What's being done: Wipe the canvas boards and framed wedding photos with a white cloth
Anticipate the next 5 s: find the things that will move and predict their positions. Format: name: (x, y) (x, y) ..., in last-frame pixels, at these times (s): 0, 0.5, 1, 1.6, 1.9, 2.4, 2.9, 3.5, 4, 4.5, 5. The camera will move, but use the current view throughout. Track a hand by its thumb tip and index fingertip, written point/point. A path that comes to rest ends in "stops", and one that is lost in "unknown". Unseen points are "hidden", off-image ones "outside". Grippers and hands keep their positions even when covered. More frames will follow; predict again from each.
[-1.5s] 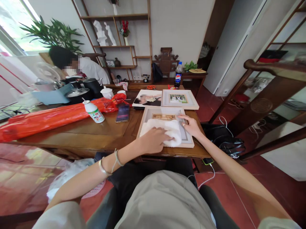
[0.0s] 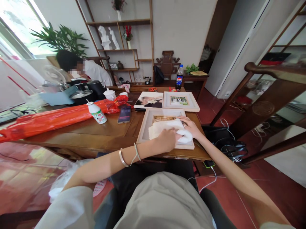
white cloth: (170, 128) (168, 125) (146, 119) (173, 133) (164, 130) (159, 101) (160, 107) (148, 119) (149, 111) (157, 129) (152, 107)
left hand: (177, 140)/(179, 138) (176, 137)/(178, 136) (151, 128)/(156, 125) (183, 147)/(181, 147) (172, 144)/(172, 144) (161, 109)/(167, 107) (162, 116)/(165, 116) (151, 129)/(158, 127) (153, 120)/(158, 114) (162, 141)/(167, 137) (160, 117)/(162, 112)

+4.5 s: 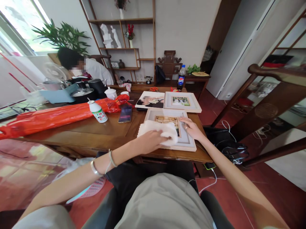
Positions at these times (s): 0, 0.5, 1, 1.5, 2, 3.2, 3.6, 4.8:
white cloth: (159, 130) (154, 107) (163, 132) (162, 110) (176, 137) (169, 130) (162, 112) (157, 126)
left hand: (163, 142)/(169, 138) (161, 117)/(163, 112) (172, 147)/(171, 143) (170, 119)/(173, 115) (192, 154)/(186, 151) (176, 148)/(176, 143) (168, 120)/(171, 117) (165, 134)/(166, 130)

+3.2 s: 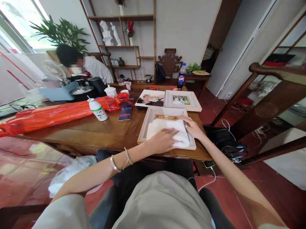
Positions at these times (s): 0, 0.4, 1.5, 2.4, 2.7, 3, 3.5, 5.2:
white cloth: (168, 128) (162, 110) (157, 124) (154, 117) (153, 115) (154, 107) (162, 127) (175, 136)
left hand: (176, 146)/(176, 142) (167, 119)/(171, 116) (164, 132)/(166, 129) unknown

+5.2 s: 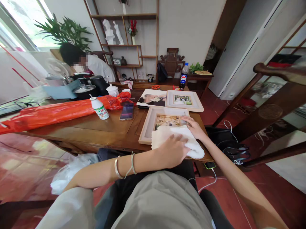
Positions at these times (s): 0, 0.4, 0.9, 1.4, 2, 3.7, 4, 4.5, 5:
white cloth: (176, 137) (154, 116) (156, 131) (174, 110) (154, 105) (155, 120) (157, 128) (155, 106) (165, 132)
left hand: (184, 152)/(185, 151) (157, 125)/(164, 124) (160, 143)/(165, 144) (173, 118)/(178, 114) (160, 110)/(163, 111) (162, 133)/(165, 131) (162, 140)/(166, 138) (162, 114)/(164, 111) (172, 148)/(172, 146)

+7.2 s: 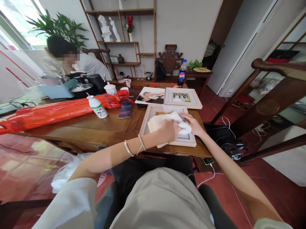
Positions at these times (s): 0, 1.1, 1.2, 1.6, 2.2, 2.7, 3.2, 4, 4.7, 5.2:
white cloth: (168, 122) (148, 111) (149, 115) (152, 111) (155, 120) (156, 109) (159, 118) (164, 107) (170, 124) (175, 106)
left hand: (178, 133)/(178, 130) (151, 116)/(157, 117) (155, 125)/(161, 125) (159, 120)/(163, 116) (163, 132)/(166, 130) (162, 118)/(166, 115) (165, 128)/(168, 126) (170, 115)/(174, 113) (178, 137)/(182, 136) (178, 114)/(183, 113)

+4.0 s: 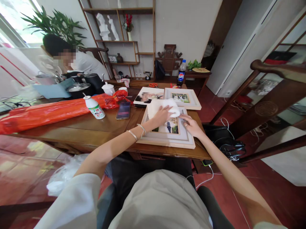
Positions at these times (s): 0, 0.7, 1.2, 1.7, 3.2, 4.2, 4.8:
white cloth: (163, 107) (168, 126) (174, 107) (159, 111) (162, 131) (157, 129) (150, 110)
left hand: (169, 116)/(173, 114) (177, 138)/(181, 137) (177, 115)/(182, 114) (165, 119)/(169, 118) (163, 140)/(172, 143) (161, 139)/(169, 138) (154, 117)/(160, 118)

